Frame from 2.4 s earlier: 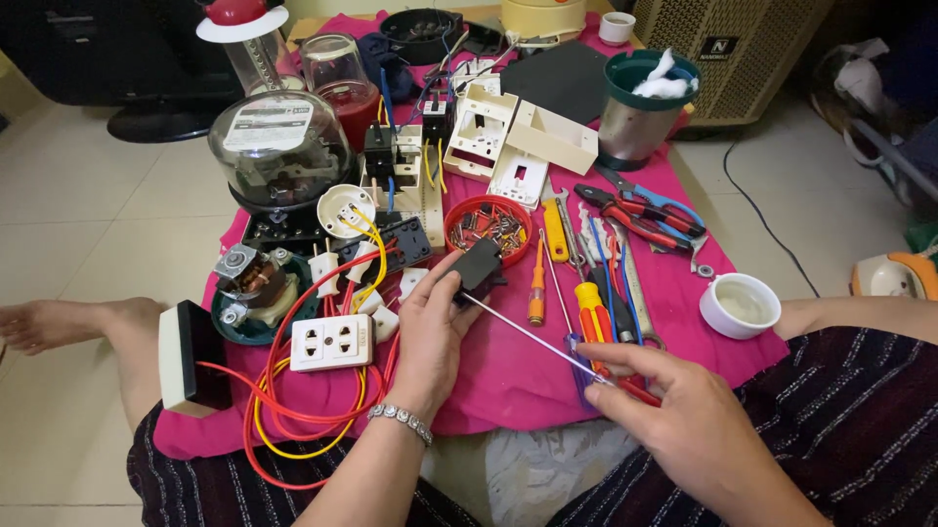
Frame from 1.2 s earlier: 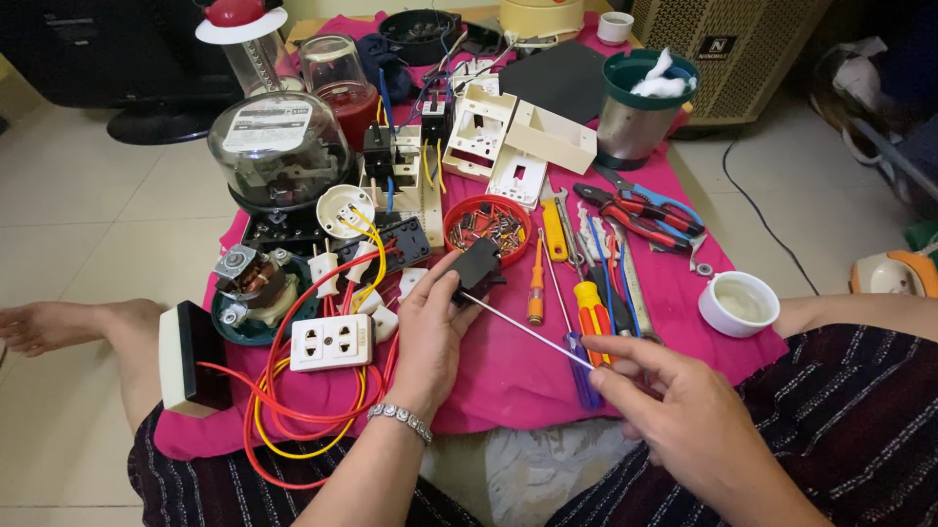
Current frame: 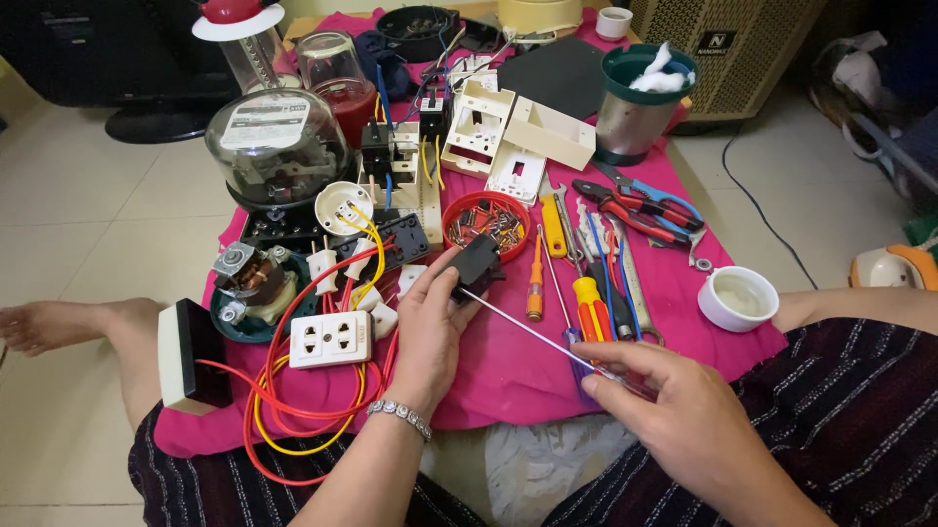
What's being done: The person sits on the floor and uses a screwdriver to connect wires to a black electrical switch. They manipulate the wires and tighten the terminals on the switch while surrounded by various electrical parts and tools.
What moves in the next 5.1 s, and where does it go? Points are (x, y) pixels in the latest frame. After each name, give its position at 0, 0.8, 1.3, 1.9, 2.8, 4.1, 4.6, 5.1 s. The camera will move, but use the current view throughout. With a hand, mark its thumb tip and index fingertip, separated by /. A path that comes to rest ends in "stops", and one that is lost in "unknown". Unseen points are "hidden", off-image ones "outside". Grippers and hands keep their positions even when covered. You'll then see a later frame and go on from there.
left hand: (449, 273)/(458, 248) (442, 269)/(459, 247) (437, 270)/(456, 247) (444, 273)/(455, 244) (442, 272)/(455, 246) (427, 268)/(443, 250) (433, 269)/(449, 253) (435, 271)/(454, 248)
right hand: (591, 389)/(576, 361) (589, 391)/(574, 357) (590, 383)/(574, 353) (598, 377)/(587, 343) (602, 379)/(593, 348) (607, 373)/(603, 343) (603, 379)/(594, 358) (597, 379)/(591, 362)

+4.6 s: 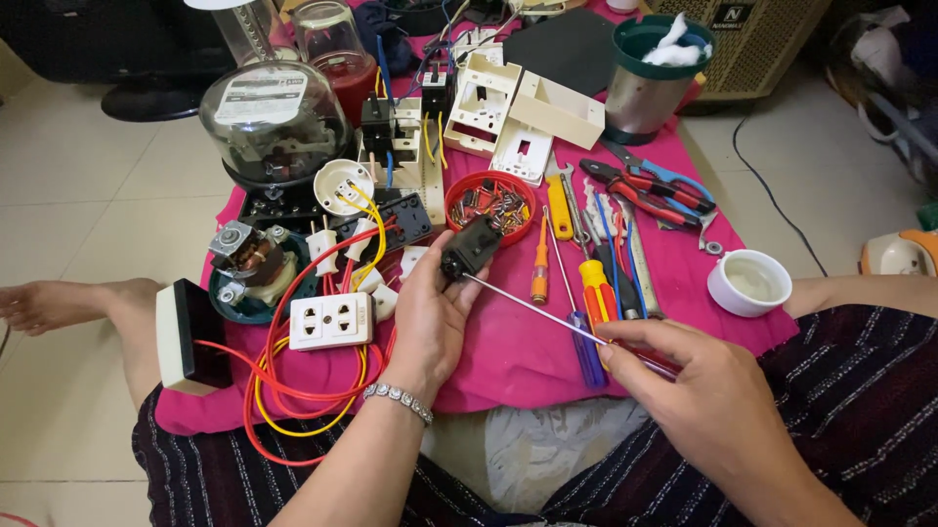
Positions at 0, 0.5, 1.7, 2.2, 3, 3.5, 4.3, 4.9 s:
long red-handled screwdriver: (575, 328) (572, 332) (565, 328) (573, 353) (568, 337) (567, 332) (570, 333) (574, 325)
right hand: (611, 362)/(601, 340) (604, 361)/(599, 344) (602, 371)/(581, 333) (600, 371)/(563, 354) (598, 360)/(577, 350) (599, 368)/(583, 347) (614, 356)/(587, 336) (609, 364)/(598, 331)

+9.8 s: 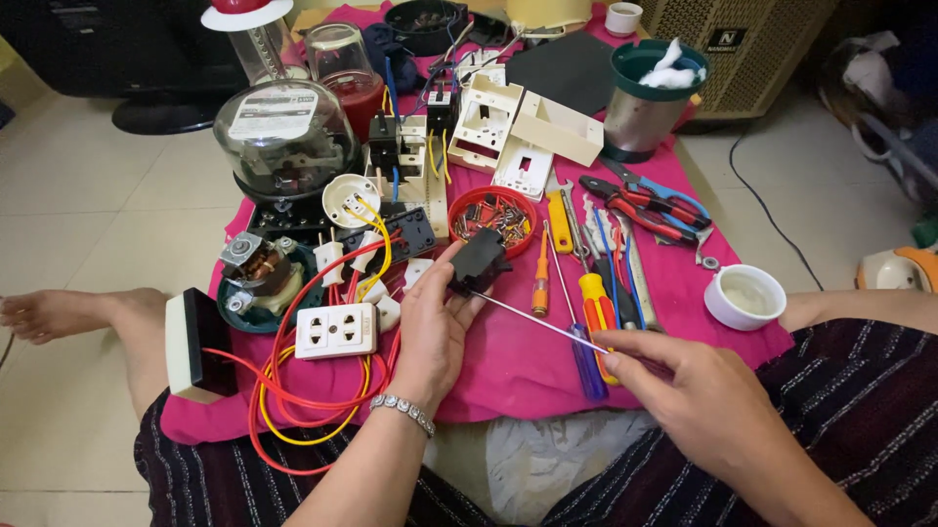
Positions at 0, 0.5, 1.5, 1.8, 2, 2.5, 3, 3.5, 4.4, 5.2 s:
black electrical switch: (478, 259) (469, 259) (460, 250) (467, 253) (472, 255) (476, 260) (478, 260) (480, 262) (464, 256) (497, 260)
long red-handled screwdriver: (575, 337) (608, 283) (534, 281) (534, 281) (534, 281) (534, 281) (534, 281) (534, 281) (534, 281) hidden
blue wire piece: (633, 284) (633, 284) (633, 284) (613, 297) (625, 299) (556, 346) (542, 366) (530, 375) (503, 371) hidden
left hand: (445, 268)/(461, 242) (439, 260)/(454, 242) (432, 255)/(474, 253) (440, 257)/(479, 250) (447, 259)/(483, 257) (449, 257)/(481, 254) (448, 259)/(474, 253) (458, 260)/(460, 244) (445, 249)/(457, 256) (506, 266)/(495, 259)
right hand: (610, 364)/(601, 351) (655, 321)/(642, 308) (646, 280)/(653, 282) (626, 284)/(651, 297) (633, 282)/(656, 299) (568, 348)/(564, 352) (550, 355)/(545, 358) (538, 357)/(533, 358) (510, 347)/(509, 342) (561, 280)/(556, 248)

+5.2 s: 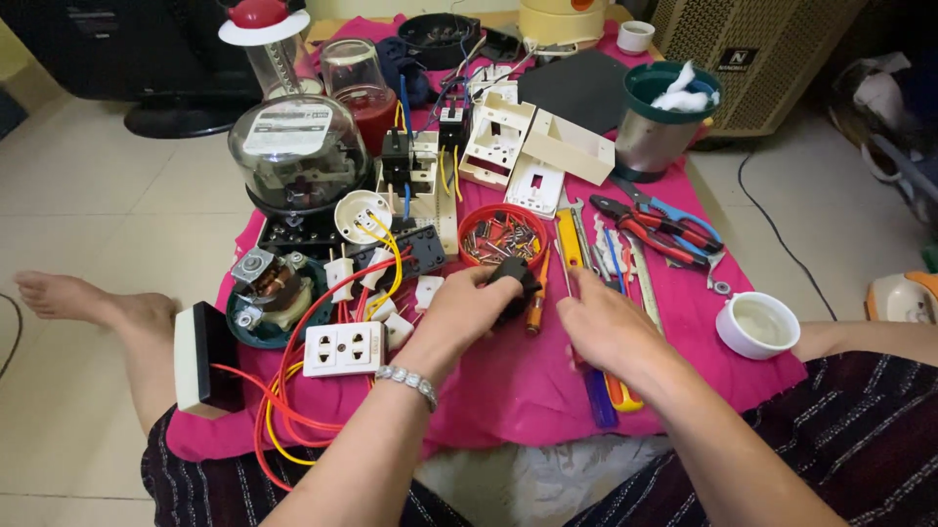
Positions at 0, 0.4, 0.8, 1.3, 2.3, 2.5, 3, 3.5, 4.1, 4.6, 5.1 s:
black electrical switch: (513, 284) (511, 277) (520, 290) (521, 301) (515, 306) (515, 306) (515, 306) (518, 303) stops
long red-handled screwdriver: hidden hidden (565, 263) (565, 284) (542, 300) (543, 303) (540, 306) (547, 305) (609, 392) stops
left hand: (522, 290)/(509, 281) (516, 293)/(501, 277) (526, 306)/(514, 284) (525, 331)/(517, 284) (463, 337)/(474, 330) (460, 337)/(470, 328) (464, 332)/(478, 323) (480, 319)/(493, 300) stops
right hand: (578, 306)/(572, 273) (544, 306)/(569, 283) (564, 291)/(590, 261) (582, 323)/(579, 299) (570, 342)/(566, 316) (571, 343)/(567, 318) (566, 343)/(559, 318) (579, 334)/(568, 311) (640, 428)/(623, 405) stops

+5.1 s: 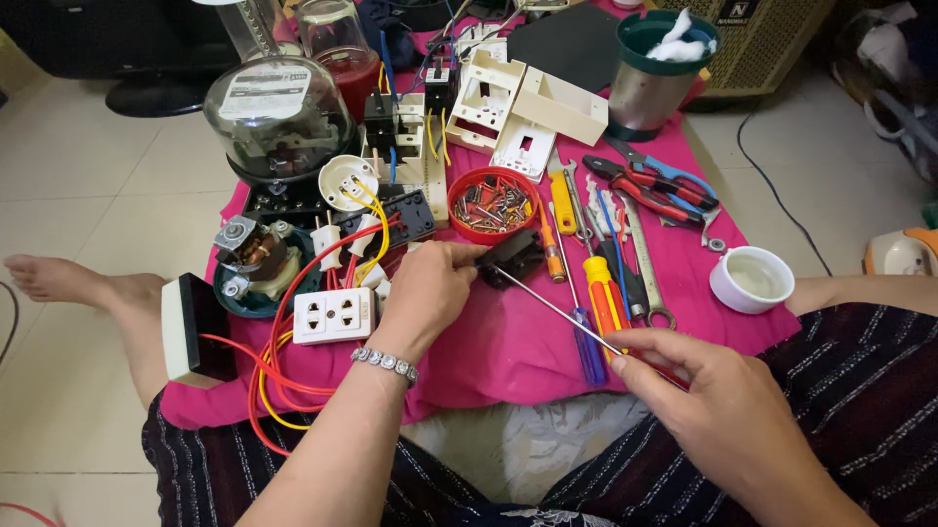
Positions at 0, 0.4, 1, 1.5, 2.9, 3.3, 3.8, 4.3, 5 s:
long red-handled screwdriver: (592, 332) (589, 328) (591, 337) (590, 342) (599, 360) (589, 346) (594, 370) (588, 365) (586, 354)
right hand: (622, 371)/(613, 351) (624, 377)/(611, 341) (620, 382)/(631, 376) (621, 378)/(617, 381) (620, 360)/(598, 371) (618, 392)/(611, 366) (605, 390)/(596, 378) (615, 383)/(589, 368) (610, 396)/(596, 365)

